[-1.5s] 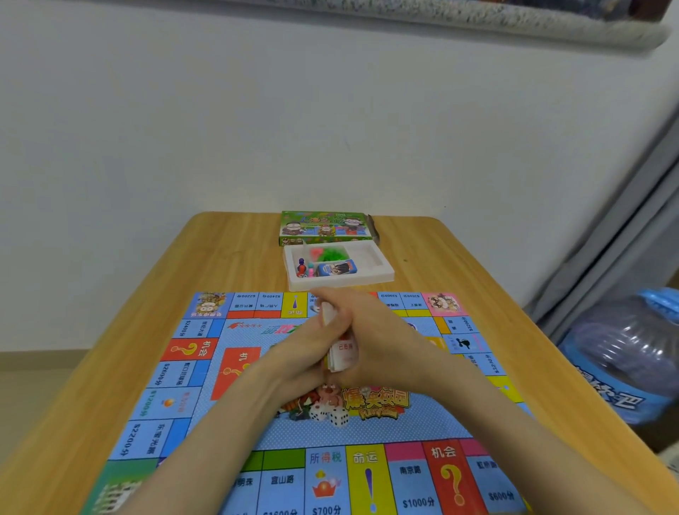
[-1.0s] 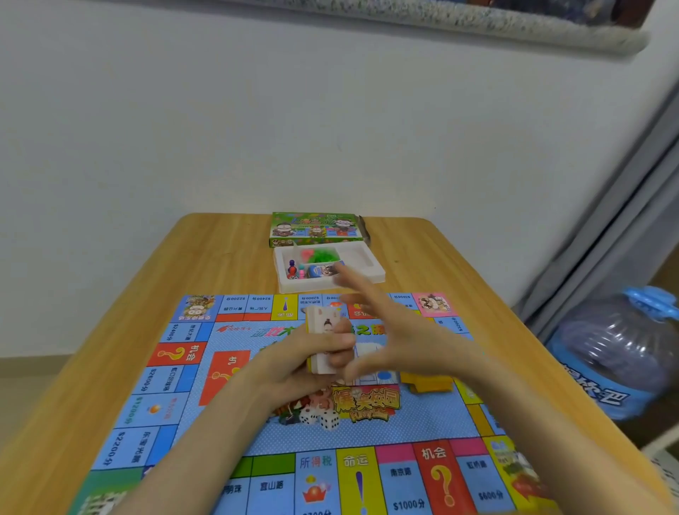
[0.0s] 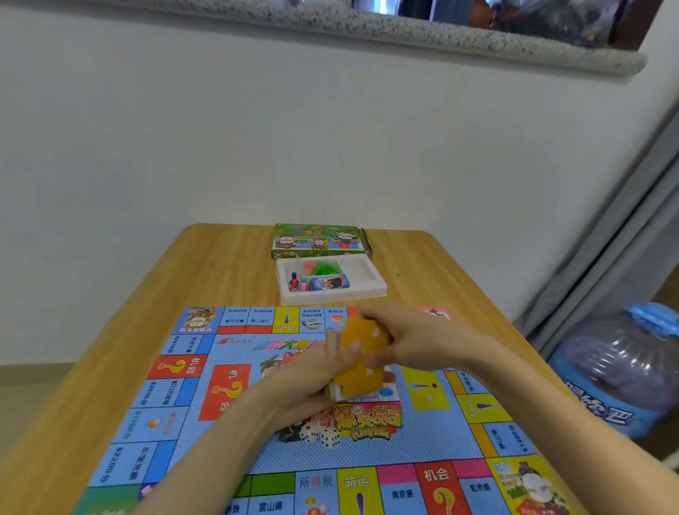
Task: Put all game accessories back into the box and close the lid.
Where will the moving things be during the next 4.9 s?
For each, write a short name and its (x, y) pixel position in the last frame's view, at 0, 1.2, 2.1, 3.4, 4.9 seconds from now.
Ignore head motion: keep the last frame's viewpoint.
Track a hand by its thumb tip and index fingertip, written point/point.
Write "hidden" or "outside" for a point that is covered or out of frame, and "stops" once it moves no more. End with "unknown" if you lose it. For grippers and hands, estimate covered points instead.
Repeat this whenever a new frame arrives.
stack of white-faced cards: (333, 363) (318, 350) (312, 353) hidden hidden
stack of orange-yellow cards: (362, 357) (329, 346) (323, 347) (352, 264) (358, 273)
left hand: (377, 347)/(391, 342) (354, 348)/(364, 333) (368, 365)/(354, 354) (373, 348)/(376, 324) (260, 381)/(257, 316)
right hand: (358, 360)/(346, 334) (307, 391)/(295, 329) (319, 388)/(302, 315) (358, 281)/(341, 256) (417, 411)/(413, 336)

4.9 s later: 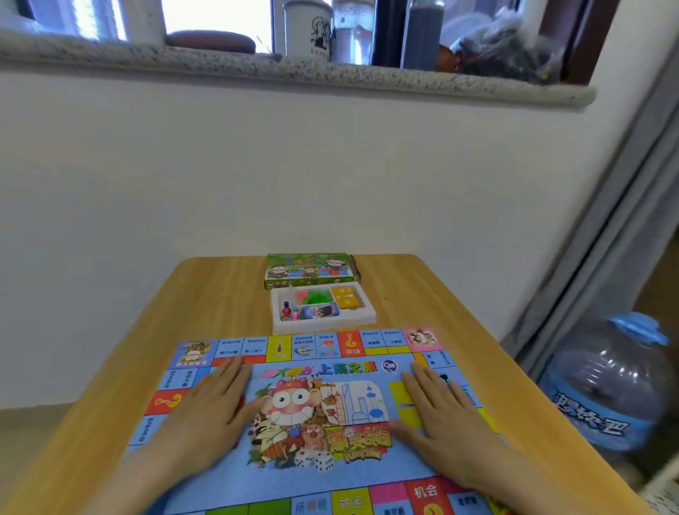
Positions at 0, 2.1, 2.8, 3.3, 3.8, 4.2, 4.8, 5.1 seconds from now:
colorful folding game board: (316, 419) (331, 390) (335, 338) (334, 359) (342, 370) (343, 380) (338, 388) (341, 378)
left hand: (254, 410)/(251, 346) (248, 310)/(266, 336) (253, 324)/(232, 326) (263, 355)/(278, 350) (298, 382)/(311, 348) (302, 411)/(313, 356) (315, 413)/(321, 375) (281, 420)/(288, 417)
right hand: (402, 431)/(401, 358) (408, 358)/(397, 338) (408, 327)/(418, 322) (382, 370)/(381, 359) (341, 393)/(327, 392) (369, 371)/(373, 345) (346, 405)/(359, 357) (358, 400)/(349, 358)

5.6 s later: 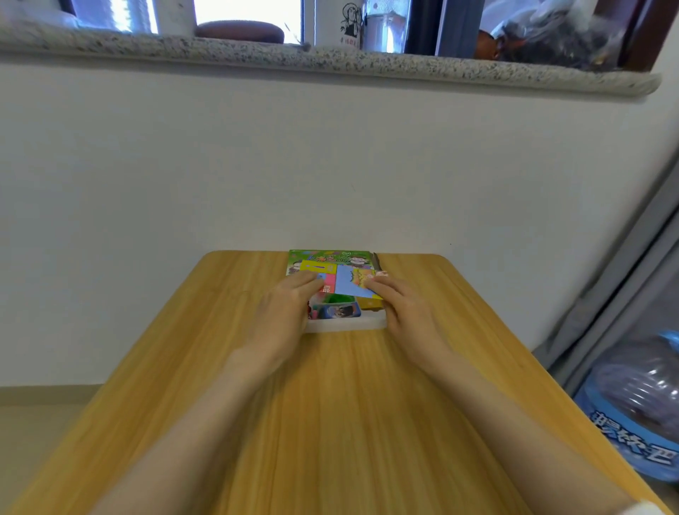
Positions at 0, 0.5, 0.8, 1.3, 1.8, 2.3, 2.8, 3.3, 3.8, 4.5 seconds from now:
colorful folding game board: (342, 279) (340, 296) (340, 309) (336, 375) (339, 373) (339, 373) (339, 373) (339, 373) (342, 406) (342, 405)
white plastic tray: (344, 313) (342, 307) (341, 320) (339, 389) (339, 385) (342, 384) (342, 384) (342, 384) (343, 415) (342, 416)
green game box: (333, 261) (333, 261) (333, 261) (333, 261) (333, 261) (333, 261) (327, 266) (313, 316) (316, 326) (316, 326)
left hand: (292, 307)/(316, 279) (323, 320)/(323, 294) (322, 335)/(320, 305) (313, 385)/(305, 414) (341, 397)/(347, 341) (341, 388)/(350, 337) (340, 390)/(348, 340) (330, 372)/(337, 345) (339, 385)/(337, 340) (342, 389)/(327, 327)
right hand: (390, 301)/(367, 279) (365, 311)/(360, 295) (368, 326)/(361, 306) (376, 406)/(367, 368) (378, 372)/(372, 356) (370, 297)/(365, 267) (374, 295)/(365, 285) (372, 336)/(370, 338) (377, 376)/(380, 371) (409, 395)/(406, 381)

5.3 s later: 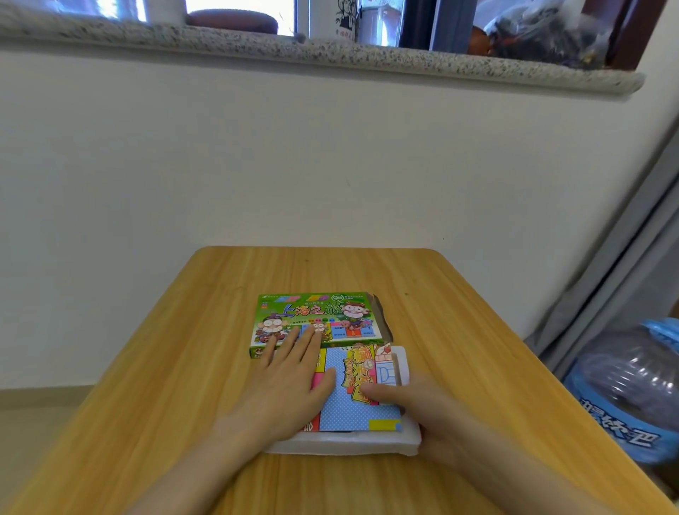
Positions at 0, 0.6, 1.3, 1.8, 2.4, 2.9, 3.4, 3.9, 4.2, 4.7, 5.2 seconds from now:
colorful folding game board: (345, 389) (383, 356) (413, 313) (361, 312) (442, 344) (435, 339) (437, 331) (424, 333) (424, 338) (414, 346) (399, 348)
white plastic tray: (342, 404) (383, 374) (410, 330) (355, 328) (440, 360) (438, 356) (437, 349) (425, 351) (425, 355) (416, 359) (404, 365)
green game box: (316, 321) (315, 318) (283, 350) stops
left hand: (332, 370)/(321, 317) (280, 349)/(288, 319) (310, 346)/(314, 345) (369, 415)/(383, 401) (344, 390)/(384, 380) (360, 389)/(361, 397) (360, 397)/(358, 402) (359, 393)/(356, 401) stops
right hand: (354, 396)/(351, 377) (404, 377)/(397, 361) (430, 331)/(428, 325) (378, 333)/(376, 332) (456, 361)/(456, 352) (455, 350)/(453, 335) (459, 346)/(449, 340) (441, 343)/(439, 338) (440, 348)/(438, 341) (429, 360)/(426, 351) (414, 357)/(434, 318)

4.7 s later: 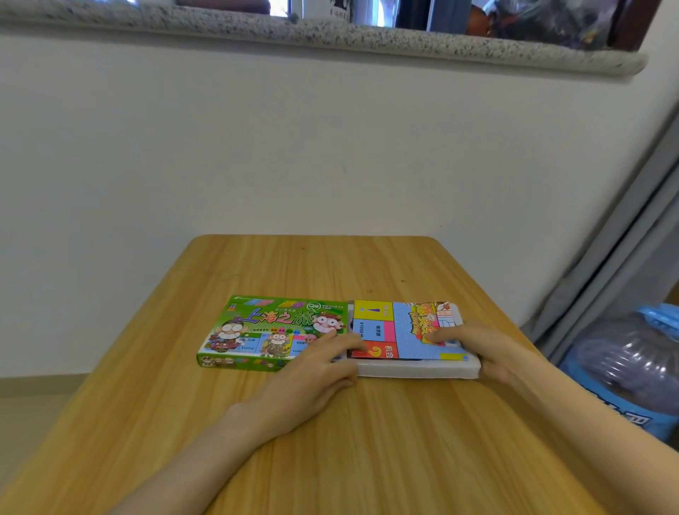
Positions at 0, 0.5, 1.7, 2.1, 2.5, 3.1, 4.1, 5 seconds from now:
colorful folding game board: (407, 330) (393, 332) (407, 333) (399, 328) (398, 330) (395, 333) (350, 320) hidden
white plastic tray: (411, 343) (399, 349) (406, 352) (402, 352) (402, 351) (398, 349) (354, 326) (348, 276)
left hand: (355, 372)/(351, 378) (356, 374)/(349, 381) (355, 368)/(350, 369) (355, 368)/(347, 372) (357, 367)/(354, 369) (357, 372)/(349, 372) (356, 365)/(346, 373) (338, 338)/(345, 329)
right hand: (423, 345)/(421, 335) (408, 341)/(429, 304) (395, 348)/(386, 347) (360, 339)/(366, 352) (349, 347)/(346, 320) (366, 343)/(367, 301) (343, 326)/(324, 315) (370, 332)/(375, 344)

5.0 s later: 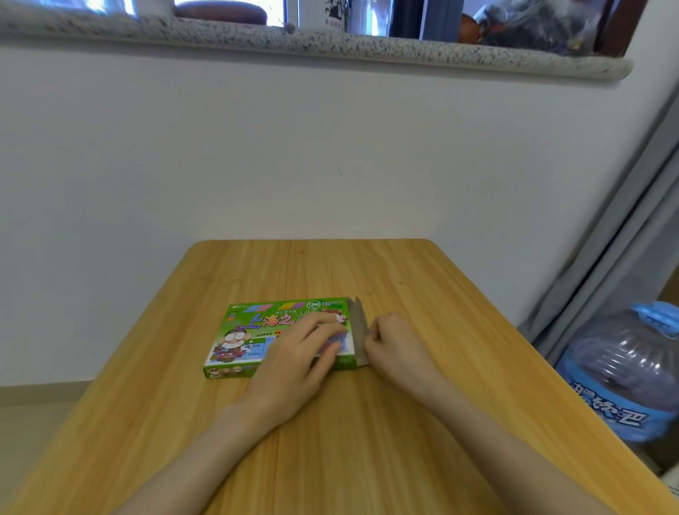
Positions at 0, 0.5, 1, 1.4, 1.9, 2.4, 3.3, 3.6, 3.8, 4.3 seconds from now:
white plastic tray: (347, 279) (342, 242) (350, 240) hidden hidden hidden hidden hidden hidden hidden
green game box: (284, 337) (357, 303) (346, 307) (346, 308) (345, 309) (346, 312) (338, 345) (343, 356) (340, 366) (341, 377)
left hand: (338, 339)/(345, 330) (301, 251)/(295, 214) (301, 248)/(308, 230) (307, 225)/(300, 233) (303, 234)/(316, 230) (324, 262)/(326, 240) (276, 304)/(291, 319) (278, 324)/(284, 315) (275, 332)/(282, 323) (282, 338)/(289, 333)
right hand: (369, 333)/(374, 344) (372, 194)/(364, 199) (400, 230)/(401, 220) (393, 231)/(391, 223) (392, 229)/(380, 228) (370, 255)/(384, 248) (391, 312)/(386, 293) (395, 313)/(385, 312) (391, 316)/(385, 321) (384, 327)/(378, 328)

